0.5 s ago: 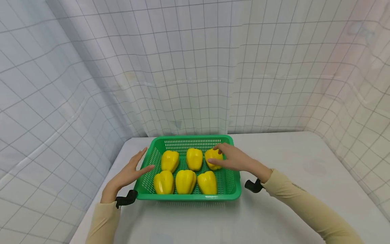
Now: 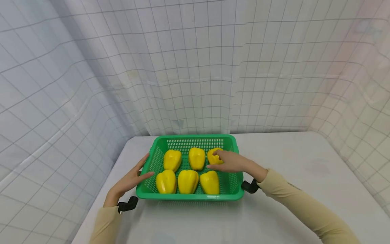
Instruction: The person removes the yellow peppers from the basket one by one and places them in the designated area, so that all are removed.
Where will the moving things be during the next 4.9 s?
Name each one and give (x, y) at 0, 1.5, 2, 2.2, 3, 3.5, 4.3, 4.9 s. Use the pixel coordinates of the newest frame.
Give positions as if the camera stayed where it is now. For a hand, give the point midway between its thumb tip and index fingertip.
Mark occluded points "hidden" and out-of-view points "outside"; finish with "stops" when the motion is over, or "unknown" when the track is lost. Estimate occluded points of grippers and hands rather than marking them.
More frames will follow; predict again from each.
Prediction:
yellow bell pepper: (210, 183) (210, 183) (210, 183) (210, 183) (210, 178) (210, 176) (214, 165) (218, 156)
right hand: (204, 160) (200, 175) (199, 177) (200, 177) (201, 172) (201, 169) (204, 160) (211, 149)

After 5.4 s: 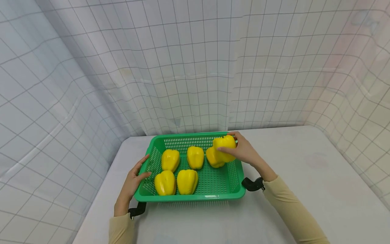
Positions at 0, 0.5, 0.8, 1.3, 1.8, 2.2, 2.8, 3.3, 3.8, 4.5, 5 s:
yellow bell pepper: (225, 148) (237, 141) (243, 138) (249, 140) (249, 143) (248, 146) stops
right hand: (217, 141) (232, 134) (238, 132) (243, 134) (243, 138) (243, 140) stops

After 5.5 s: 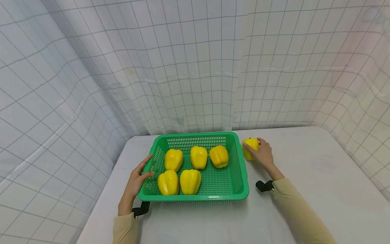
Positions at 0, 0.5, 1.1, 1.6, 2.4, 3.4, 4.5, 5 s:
right hand: (246, 141) (245, 133) (235, 131) (222, 137) (211, 145) (209, 149) stops

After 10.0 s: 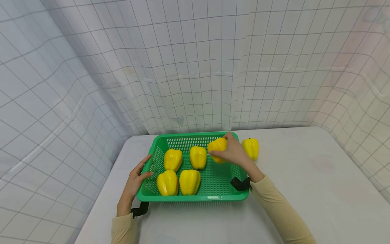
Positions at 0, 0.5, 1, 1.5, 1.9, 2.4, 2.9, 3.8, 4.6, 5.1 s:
deep yellow bell pepper: (219, 150) (225, 146) (234, 143) (247, 141) (257, 140) (266, 139) (271, 141) (272, 147) stops
right hand: (211, 145) (217, 141) (226, 138) (239, 136) (250, 134) (259, 134) (265, 134) (267, 141) stops

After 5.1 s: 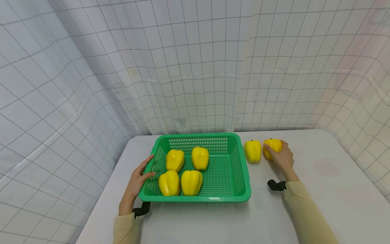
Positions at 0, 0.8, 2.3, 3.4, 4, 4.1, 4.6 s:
right hand: (269, 143) (268, 143) (245, 129) (190, 160) (184, 170) (183, 171) (181, 174)

